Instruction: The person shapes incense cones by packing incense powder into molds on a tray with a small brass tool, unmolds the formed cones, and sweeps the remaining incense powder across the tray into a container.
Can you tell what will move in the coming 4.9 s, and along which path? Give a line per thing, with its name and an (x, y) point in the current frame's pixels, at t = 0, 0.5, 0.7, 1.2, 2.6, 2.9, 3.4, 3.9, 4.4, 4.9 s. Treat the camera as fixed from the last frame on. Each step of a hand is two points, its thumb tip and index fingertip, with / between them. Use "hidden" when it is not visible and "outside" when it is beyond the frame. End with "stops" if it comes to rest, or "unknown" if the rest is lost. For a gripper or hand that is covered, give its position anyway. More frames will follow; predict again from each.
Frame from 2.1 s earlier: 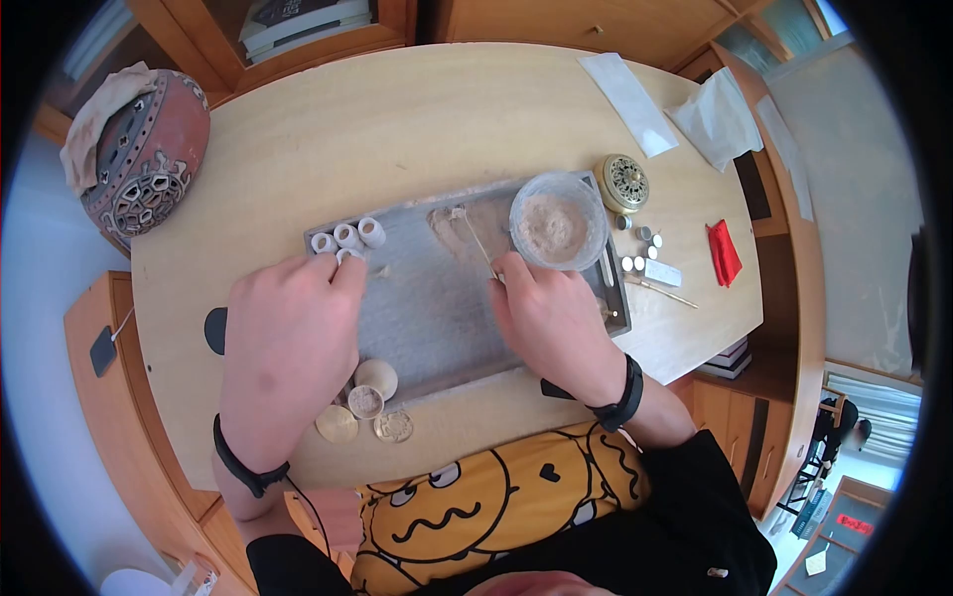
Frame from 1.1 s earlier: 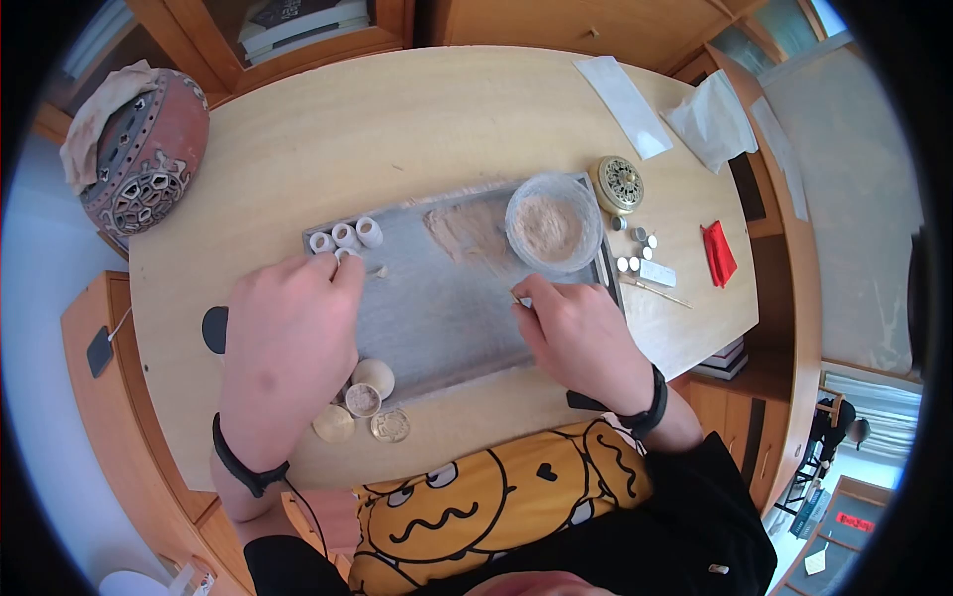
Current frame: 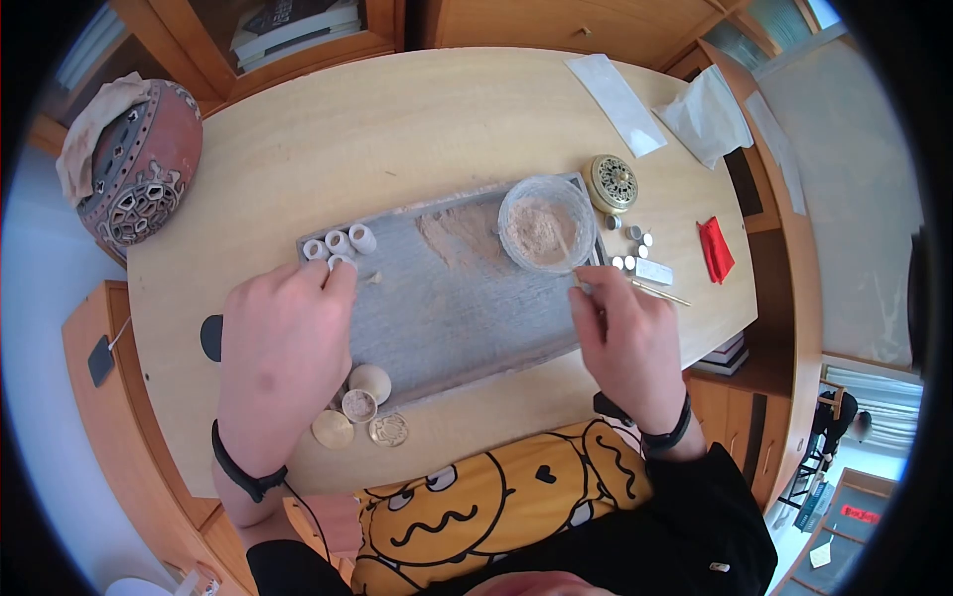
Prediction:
small brass incense spatula: (569, 259) (520, 282) (496, 269) (468, 247) (476, 282) (455, 261) (465, 260) (579, 264) (467, 242) (424, 244)
right hand: (575, 298)/(583, 285) (546, 319)/(554, 309) (515, 301)/(525, 294) (493, 282)/(499, 277) (492, 307)/(500, 297) (472, 285)/(483, 278) (483, 294)/(492, 281) (592, 298)/(599, 289) (492, 275)/(497, 260) (449, 267)/(455, 257)

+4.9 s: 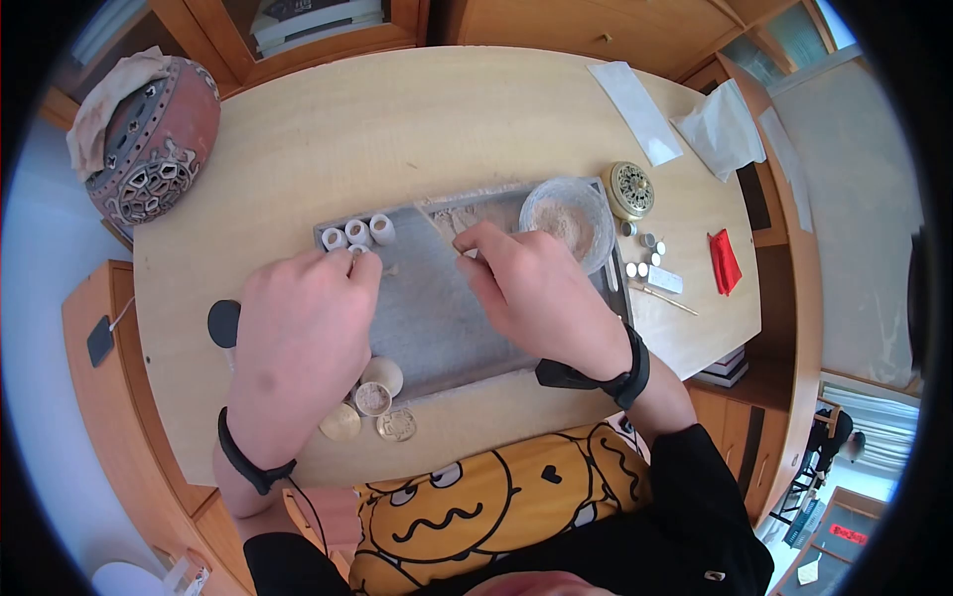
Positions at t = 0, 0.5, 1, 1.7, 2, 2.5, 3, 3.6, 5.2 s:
small brass incense spatula: (447, 238) (439, 230) (458, 220) (463, 216) (484, 221) (505, 216) (509, 215) (500, 289) (508, 291)
right hand: (471, 263)/(477, 253) (471, 253)/(473, 250) (492, 233)/(497, 239) (493, 231)/(498, 231) (519, 227)/(523, 231) (529, 227)/(533, 228) (537, 232)/(544, 233) (524, 310)/(532, 304) (534, 321)/(542, 314)

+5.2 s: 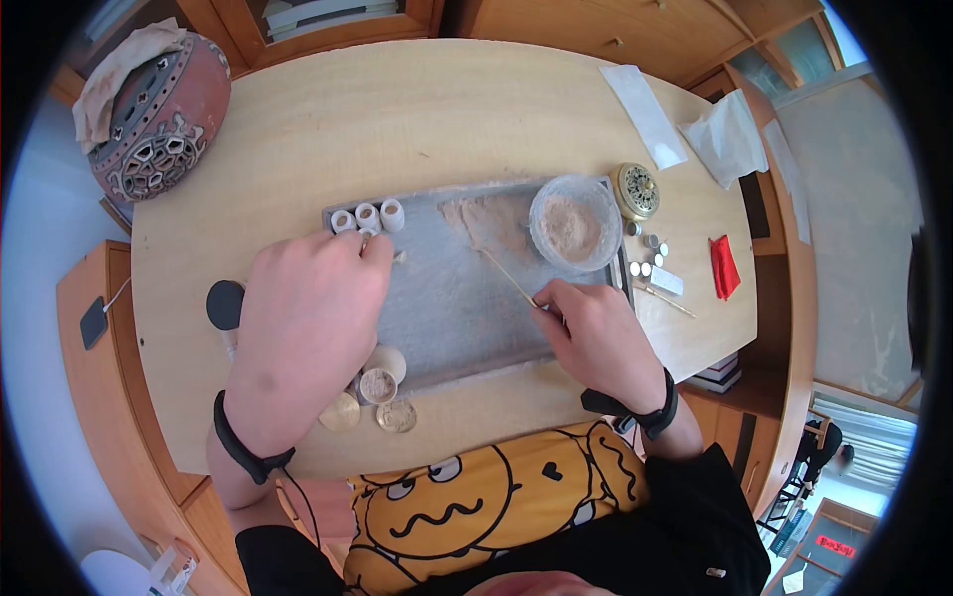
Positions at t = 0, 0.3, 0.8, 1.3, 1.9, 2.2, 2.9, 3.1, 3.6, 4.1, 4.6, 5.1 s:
small brass incense spatula: (515, 285) (498, 253) (504, 248) (600, 264) (503, 271) (489, 248) (604, 261) (617, 263) (563, 288) (526, 260) (506, 245) (539, 245)
right hand: (541, 315)/(549, 309) (518, 282)/(528, 280) (520, 284)/(532, 285) (615, 308)/(627, 305) (516, 292)/(529, 288) (500, 273)/(517, 273) (617, 306)/(629, 305) (624, 308)/(637, 304) (581, 314)/(595, 315) (546, 291)/(559, 294) (523, 271)/(532, 278) (565, 298)/(576, 302)

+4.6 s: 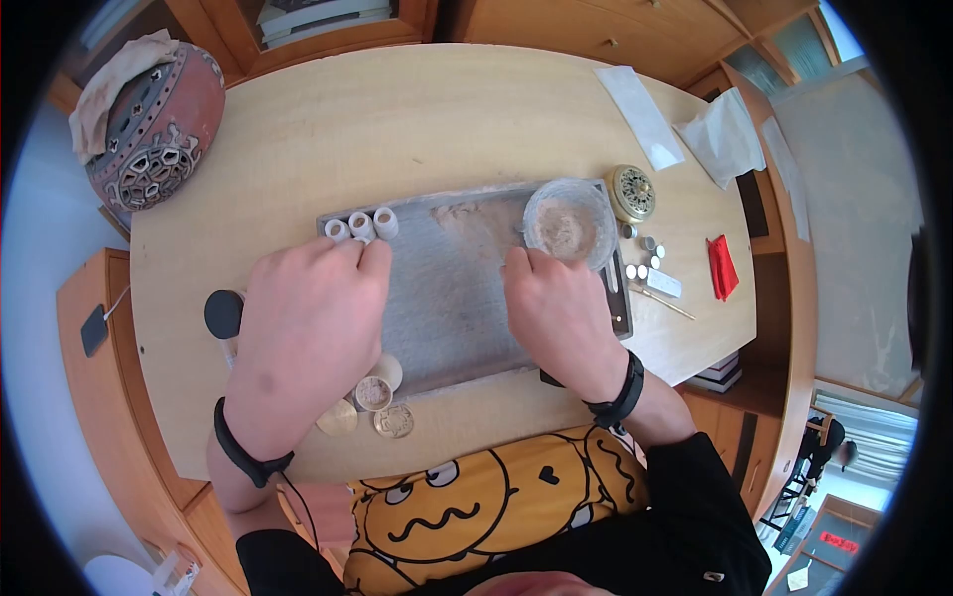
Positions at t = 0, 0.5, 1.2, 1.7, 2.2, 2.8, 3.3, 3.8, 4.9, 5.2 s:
small brass incense spatula: (499, 250) (531, 250) (532, 262) (507, 252) (492, 283) (474, 254) (576, 265) (515, 273) (550, 260) (584, 266)
left hand: (365, 288)/(358, 280) (364, 291)/(357, 283) (351, 301)/(357, 284) (349, 301)/(355, 284) unknown
right hand: (516, 276)/(526, 283) (558, 303)/(569, 307) (550, 301)/(568, 310) (524, 293)/(539, 298) (511, 306)/(521, 302) (489, 286)/(503, 285) (580, 306)/(590, 301) (534, 312)/(547, 308) (564, 305)/(572, 295) (593, 311)/(603, 305)

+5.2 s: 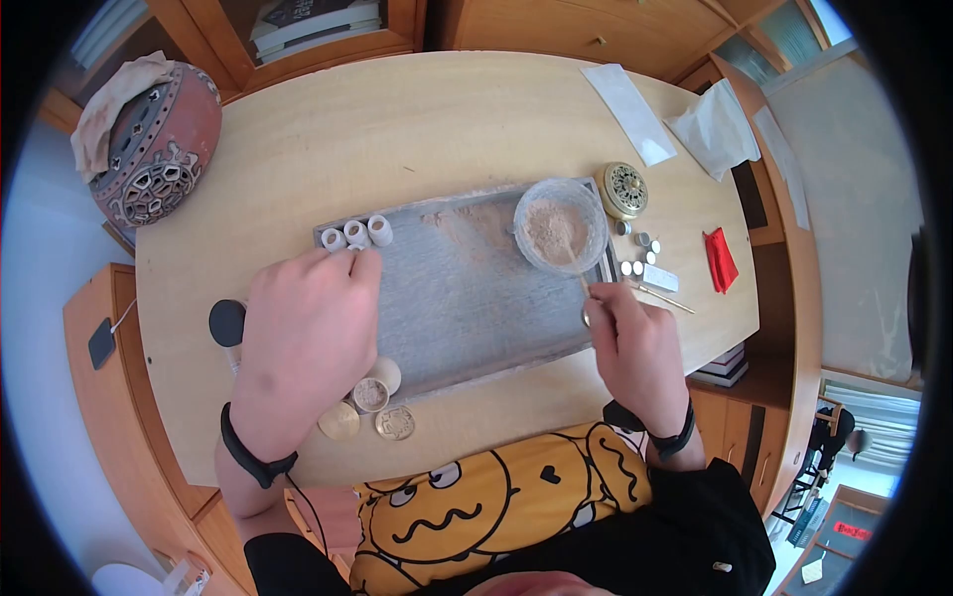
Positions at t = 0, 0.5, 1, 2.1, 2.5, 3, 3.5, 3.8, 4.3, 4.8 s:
small brass incense spatula: (575, 264) (477, 262) (474, 254) (488, 279) (460, 248) (479, 256) (545, 275) (472, 272) (448, 246) (492, 255)
right hand: (586, 309)/(596, 302) (494, 290)/(508, 292) (486, 286)/(503, 288) (502, 314)/(514, 309) (490, 294)/(491, 290) (505, 310)/(506, 297) (554, 314)/(565, 312) (495, 315)/(501, 308) (473, 304)/(478, 298) (518, 322)/(519, 310)

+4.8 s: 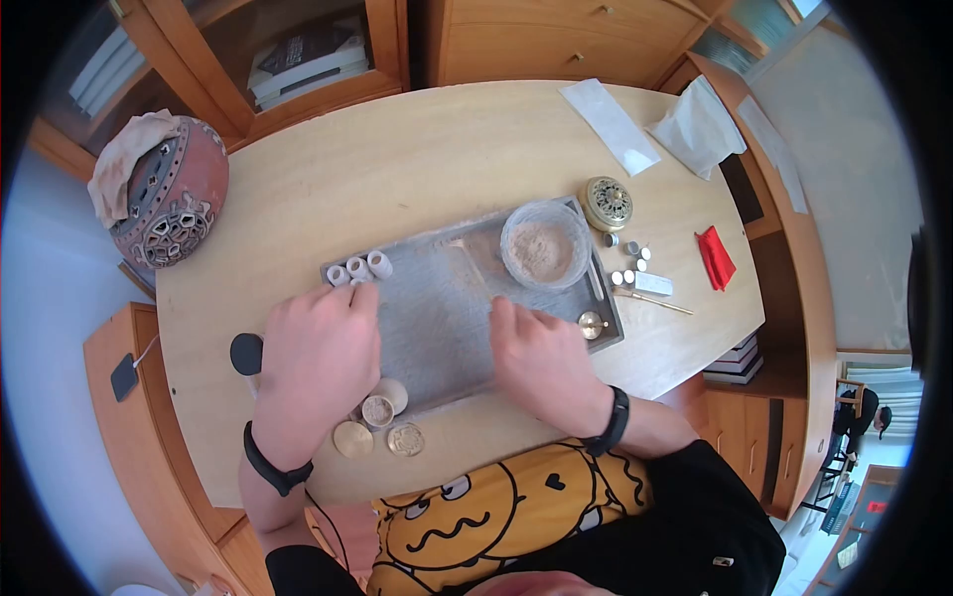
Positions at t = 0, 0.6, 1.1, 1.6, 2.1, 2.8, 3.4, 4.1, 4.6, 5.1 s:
small brass incense spatula: (481, 279) (477, 309) (446, 282) (435, 273) (486, 275) (479, 287) (466, 272) (517, 291) (455, 268) (456, 267)
right hand: (511, 338)/(509, 327) (498, 332)/(506, 322) (478, 321)/(478, 317) (466, 324)/(464, 320) (519, 344)/(514, 310) (514, 320)/(512, 310) (496, 312)/(494, 302) (542, 324)/(541, 301) (488, 313)/(476, 294) (484, 313)/(486, 303)

